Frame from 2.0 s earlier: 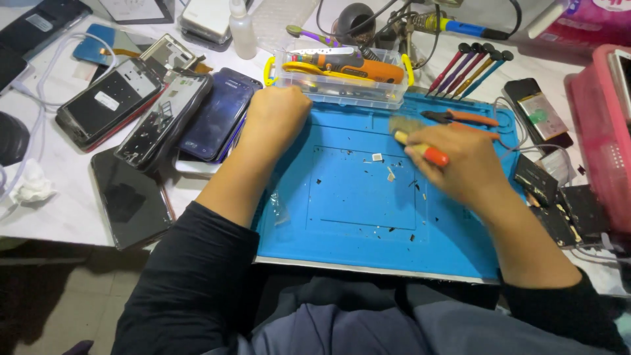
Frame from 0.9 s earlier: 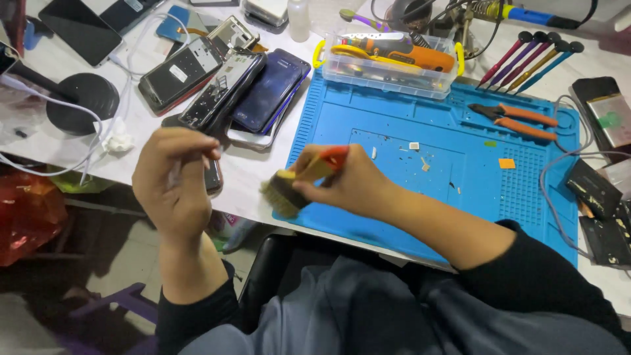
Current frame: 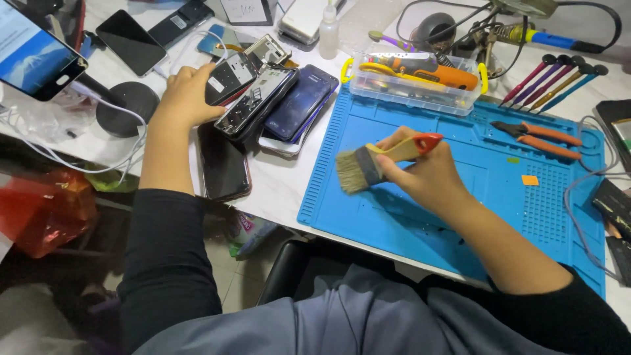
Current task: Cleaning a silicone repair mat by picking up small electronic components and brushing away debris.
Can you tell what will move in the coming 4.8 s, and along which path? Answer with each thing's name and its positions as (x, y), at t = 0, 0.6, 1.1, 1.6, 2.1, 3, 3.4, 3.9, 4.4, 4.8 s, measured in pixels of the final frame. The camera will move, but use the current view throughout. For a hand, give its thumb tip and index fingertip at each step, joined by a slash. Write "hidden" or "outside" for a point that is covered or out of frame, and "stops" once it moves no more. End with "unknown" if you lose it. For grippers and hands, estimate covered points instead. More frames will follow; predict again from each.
wooden paintbrush with red tip: (386, 158) (434, 145) (433, 131) (483, 163) (497, 167) (438, 150) (505, 191) (422, 199) (410, 203) (437, 217)
dark phone with white label and red backing: (227, 79) (237, 70) (246, 72) (259, 85) (250, 84) (307, 93) (306, 94) (294, 100) stops
disassembled silver and black phone frame: (256, 102) (256, 102) (256, 102) (264, 106) (273, 100) hidden hidden hidden hidden hidden
left hand: (223, 111)/(212, 64) (227, 94)/(220, 58) (236, 106)/(247, 77) (264, 102)/(256, 71) (261, 95)/(244, 63) (321, 121)/(307, 63) (331, 129)/(328, 82) (311, 174)/(325, 167) (324, 192)/(342, 189) (319, 191)/(339, 187)
right hand: (380, 158)/(383, 156) (417, 147)/(426, 140) (428, 134)/(437, 127) (476, 164)/(480, 158) (486, 167)/(491, 162) (433, 157)/(426, 155) (514, 203)/(486, 199) (411, 198)/(424, 194) (398, 201)/(412, 198) (416, 210)/(434, 208)

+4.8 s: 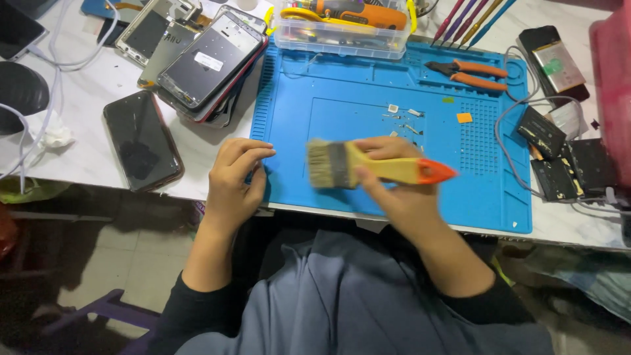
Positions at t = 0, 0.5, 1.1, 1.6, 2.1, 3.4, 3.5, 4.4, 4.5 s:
wooden paintbrush with red tip: (377, 169) (401, 168) (367, 143) (350, 88) (383, 52) (571, 166) (536, 170) (532, 82) (496, 78)
left hand: (256, 162)/(275, 154) (239, 160)/(261, 145) (250, 155)/(266, 141) (251, 155)/(263, 140) (247, 157)/(262, 141) (387, 152)/(408, 137) (409, 149)/(427, 139) (405, 94)/(421, 80) (405, 90)/(418, 78)
right hand: (355, 166)/(372, 160) (375, 168)/(381, 161) (344, 145)/(355, 140) (329, 93)/(337, 93) (371, 52)/(374, 48) (570, 158)/(579, 159) (507, 165)/(525, 161) (489, 88)/(512, 89) (463, 88)/(483, 86)

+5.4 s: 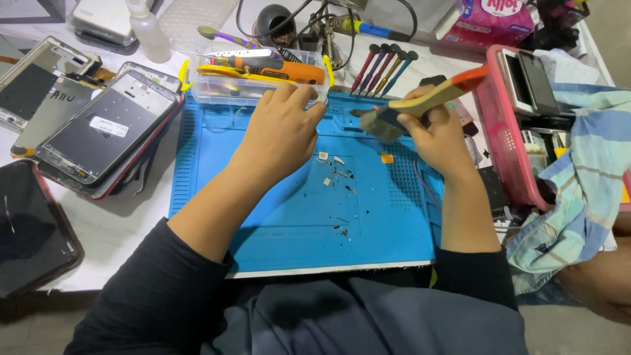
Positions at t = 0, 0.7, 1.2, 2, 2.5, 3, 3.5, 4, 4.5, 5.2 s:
wooden paintbrush with red tip: (422, 103) (402, 128) (468, 107) (499, 107) (492, 108) (481, 109) (481, 109) (478, 110) (487, 111) (486, 109)
left hand: (307, 125)/(319, 113) (308, 129)/(317, 118) (331, 135)/(339, 135) (383, 131)/(377, 130) (376, 132)/(372, 129) (371, 119)/(369, 124) (387, 141)/(375, 128) (380, 136)/(378, 127) (350, 96)/(346, 96) (364, 118)/(356, 120)
right hand: (398, 117)/(405, 102) (376, 144)/(380, 128) (440, 116)/(450, 103) (470, 113)/(479, 102) (462, 113)/(473, 103) (462, 111)/(475, 98) (462, 111)/(476, 98) (459, 111)/(472, 103) stops

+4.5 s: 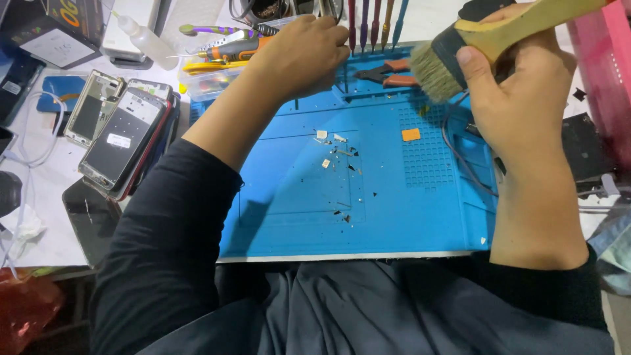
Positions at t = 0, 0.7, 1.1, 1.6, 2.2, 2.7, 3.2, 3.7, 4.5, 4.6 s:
wooden paintbrush with red tip: (503, 36) (500, 34) (502, 32) (504, 38) (473, 47) (472, 46) (476, 49) (474, 50) (468, 52) (478, 47)
left hand: (333, 57)/(332, 58) (357, 81)/(347, 85) (346, 53)/(354, 57) (370, 76)/(363, 76) (333, 71)/(338, 76) (344, 112)/(344, 78) (343, 100)/(315, 86) (337, 101)/(316, 82) (345, 70)/(342, 73) (344, 66)/(347, 66)
right hand: (469, 50)/(486, 29) (463, 48)/(480, 31) (466, 47)/(485, 29) (464, 51)/(482, 33) (436, 64)/(450, 44) (436, 65)/(448, 45) (440, 67)/(453, 47) (439, 66)/(451, 47) (434, 68)/(447, 49) (441, 63)/(455, 44)

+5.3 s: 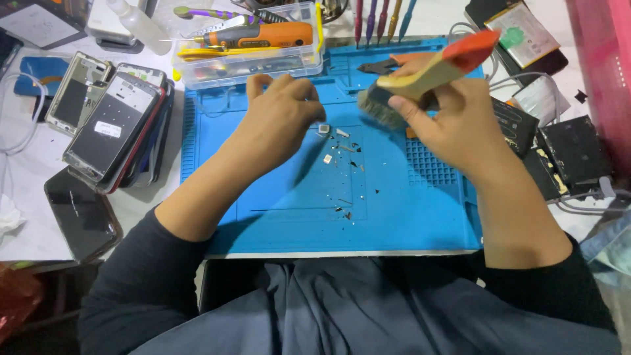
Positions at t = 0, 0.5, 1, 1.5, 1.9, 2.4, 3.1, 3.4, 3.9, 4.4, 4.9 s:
wooden paintbrush with red tip: (429, 77) (323, 81) (319, 78) (334, 74) (311, 72) (285, 51) (291, 35) (295, 46) (260, 70) (240, 82) (290, 93)
clear plastic toolbox with yellow latches: (249, 48) (249, 48) (249, 48) (249, 48) (251, 53) (236, 52) (236, 51) (237, 51) (235, 52) (236, 54) (248, 52)
left hand: (302, 116)/(320, 123) (255, 110)/(260, 111) (241, 100)/(245, 101) (226, 100)/(237, 98) (219, 95)/(231, 95) (192, 79)/(201, 69) (194, 80)/(202, 70) (189, 79)/(200, 75) (198, 78)/(205, 72) (185, 72)/(189, 69) (200, 103)/(214, 101)
right hand: (395, 98)/(397, 72) (309, 102)/(303, 94) (301, 91)/(297, 81) (322, 90)/(317, 79) (307, 96)/(303, 83) (274, 73)/(266, 55) (276, 71)/(266, 49) (283, 74)/(283, 54) (251, 91)/(235, 80) (245, 108)/(242, 103) (288, 119)/(282, 100)

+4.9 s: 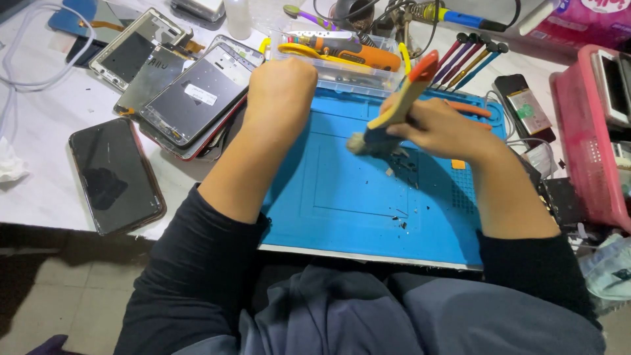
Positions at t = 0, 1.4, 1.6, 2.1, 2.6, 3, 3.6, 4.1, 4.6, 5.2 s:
wooden paintbrush with red tip: (394, 108) (448, 163) (487, 144) (510, 150) (507, 163) (484, 184) (510, 137) (506, 151) (514, 150) (480, 189)
small orange square piece: (458, 164) (458, 164) (458, 164) (458, 164) (458, 164) (412, 155) (382, 130) hidden hidden hidden
small white square SIM holder: hidden (428, 183) (432, 217) stops
left hand: (283, 96)/(296, 97) (376, 144)/(379, 138) (379, 156)/(379, 151) (365, 199)/(375, 142) (298, 155)/(306, 121) (286, 174)/(277, 144) (338, 184)/(352, 187) (362, 139)/(378, 135) (389, 150)/(396, 149) (401, 165)/(405, 146)
right hand: (390, 130)/(378, 112) (435, 170)/(425, 161) (460, 149)/(455, 137) (478, 151)/(479, 138) (488, 170)/(492, 158) (473, 189)/(471, 178) (480, 151)/(483, 151) (478, 156)/(481, 148) (486, 152)/(497, 144) (471, 194)/(481, 182)

